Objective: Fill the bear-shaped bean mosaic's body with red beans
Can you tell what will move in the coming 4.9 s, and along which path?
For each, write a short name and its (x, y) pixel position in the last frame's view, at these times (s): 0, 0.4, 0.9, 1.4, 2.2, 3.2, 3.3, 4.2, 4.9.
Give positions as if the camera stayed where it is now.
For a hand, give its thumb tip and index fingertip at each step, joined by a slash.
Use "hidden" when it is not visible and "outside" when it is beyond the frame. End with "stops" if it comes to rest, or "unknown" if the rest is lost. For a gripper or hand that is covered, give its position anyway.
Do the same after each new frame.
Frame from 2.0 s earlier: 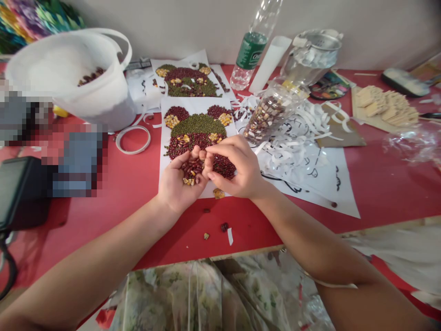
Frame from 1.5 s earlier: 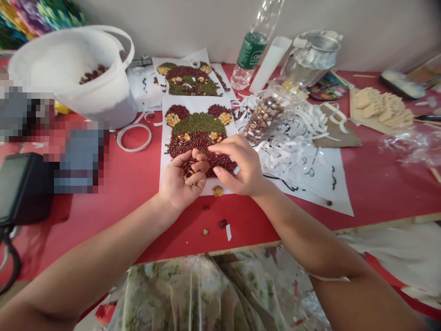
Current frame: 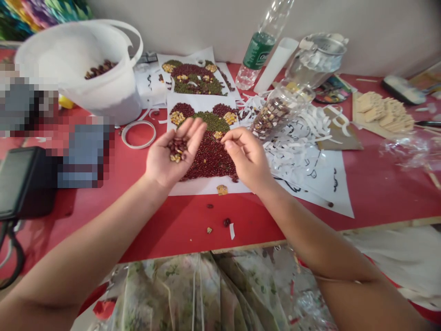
handful of red and yellow beans: (177, 149) (150, 142) (156, 145) (155, 144) (154, 143) (153, 142) (153, 142) (162, 150) (165, 151)
left hand: (175, 131)/(188, 119) (148, 124)/(156, 115) (152, 127)/(163, 118) (151, 126)/(162, 116) (151, 125)/(161, 115) (150, 125)/(162, 116) (150, 125)/(162, 116) (159, 129)/(171, 119) (165, 133)/(179, 125)
right hand: (225, 144)/(221, 147) (221, 162)/(221, 167) (228, 153)/(229, 159) (202, 152)/(213, 159) (253, 166)/(254, 166) (250, 171)/(252, 174) (254, 168)/(256, 170) (228, 160)/(227, 165) (197, 139)/(193, 139)

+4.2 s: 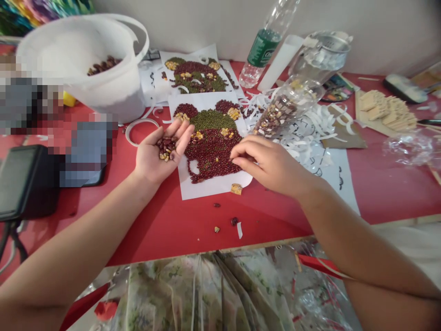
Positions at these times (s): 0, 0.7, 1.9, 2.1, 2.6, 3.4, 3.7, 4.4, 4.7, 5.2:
handful of red and yellow beans: (167, 148) (170, 149) (165, 145) (167, 146) (168, 149) (185, 166) (189, 169) (185, 166) (162, 143) (163, 142)
left hand: (163, 127)/(176, 117) (169, 131)/(183, 122) (164, 126)/(177, 118) (164, 130)/(175, 119) (165, 131)/(176, 118) (186, 142)/(200, 137) (190, 147)/(202, 144) (185, 143)/(199, 137) (159, 125)/(172, 116) (158, 124)/(170, 114)
right hand: (235, 158)/(234, 163) (203, 137)/(200, 137) (203, 159)/(197, 164) (203, 160)/(199, 167) (203, 162)/(197, 167) (197, 156)/(197, 162) (201, 162)/(202, 167) (200, 152)/(200, 157) (206, 143)/(207, 148) (200, 156)/(200, 161)

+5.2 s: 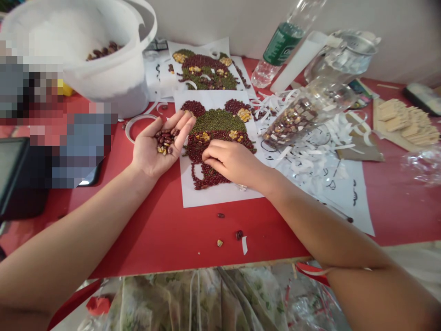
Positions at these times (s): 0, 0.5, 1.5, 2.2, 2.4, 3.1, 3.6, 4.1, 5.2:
handful of red and yellow beans: (165, 141) (165, 141) (165, 141) (165, 141) (165, 142) (165, 143) (177, 156) (189, 168) (193, 170)
left hand: (162, 121)/(175, 111) (161, 120)/(176, 110) (162, 120)/(177, 111) (163, 121)/(176, 112) (162, 122)/(175, 112) (162, 121)/(175, 112) (173, 134)/(191, 124) (188, 147)/(208, 140) (192, 148)/(211, 150)
right hand: (205, 159)/(204, 164) (213, 163)/(202, 164) (215, 165)/(203, 167) (220, 159)/(205, 160) (219, 161)/(205, 162) (214, 162)/(200, 159) (203, 170)/(194, 157) (207, 160)/(199, 156) (204, 163)/(204, 169)

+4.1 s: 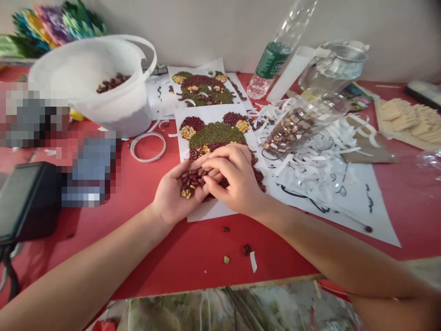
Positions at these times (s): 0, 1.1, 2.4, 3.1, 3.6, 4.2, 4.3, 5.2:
handful of red and yellow beans: (192, 182) (195, 184) (171, 157) (176, 162) (187, 178) stops
left hand: (190, 161)/(209, 154) (194, 161)/(212, 163) (165, 139)/(182, 130) (169, 142)/(188, 134) (184, 154)/(204, 145) (187, 156)/(205, 150) (189, 156)/(204, 152) (186, 156)/(200, 154)
right hand: (208, 173)/(201, 170) (207, 176)/(207, 182) (211, 175)/(205, 182) (226, 198)/(249, 191) (190, 196)/(178, 192) (205, 170)/(199, 173) (202, 173)/(199, 177) (202, 169)/(203, 176)

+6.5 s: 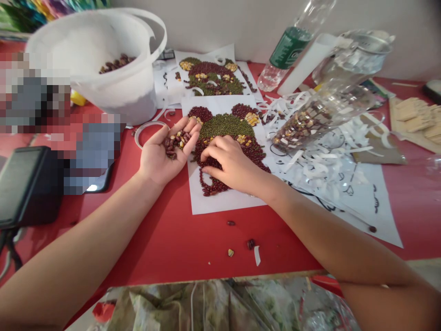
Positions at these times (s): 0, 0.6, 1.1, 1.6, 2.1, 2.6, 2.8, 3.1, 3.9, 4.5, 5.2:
handful of red and yellow beans: (176, 143) (176, 144) (176, 144) (187, 154) (195, 165) (197, 168) (195, 166) (194, 165) (182, 145) (184, 146) (193, 167)
left hand: (169, 126)/(184, 116) (170, 126)/(183, 117) (170, 126)/(184, 117) (181, 135)/(198, 128) (191, 144)/(212, 139) (195, 144)/(220, 136) (193, 142)/(217, 135) (192, 143)/(213, 137) (171, 127)/(187, 120) (173, 128)/(190, 121) (191, 143)/(215, 137)
right hand: (203, 168)/(202, 165) (201, 167)/(197, 171) (205, 169)/(198, 176) (214, 163)/(202, 167) (207, 165)/(201, 167) (209, 167)/(205, 170) (209, 165)/(207, 168) (210, 158)/(206, 162) (205, 169)/(204, 172) (204, 164)/(204, 169) (198, 165)/(195, 170)

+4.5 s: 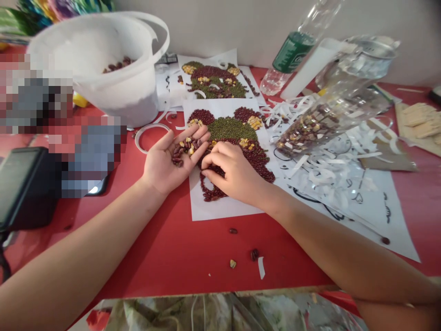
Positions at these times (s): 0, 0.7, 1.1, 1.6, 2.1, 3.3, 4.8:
handful of red and yellow beans: (185, 149) (194, 170) (195, 169) (182, 150) (185, 151) (187, 154) (199, 166)
left hand: (174, 130)/(192, 123) (192, 146)/(217, 140) (190, 145)/(212, 144) (170, 132)/(191, 125) (173, 132)/(194, 126) (175, 134)/(195, 130) (191, 143)/(215, 143)
right hand: (206, 168)/(205, 173) (199, 169)/(196, 173) (204, 164)/(204, 172) (210, 170)/(211, 175) (211, 172)/(211, 176) (214, 159)/(213, 163) (216, 155)/(217, 163)

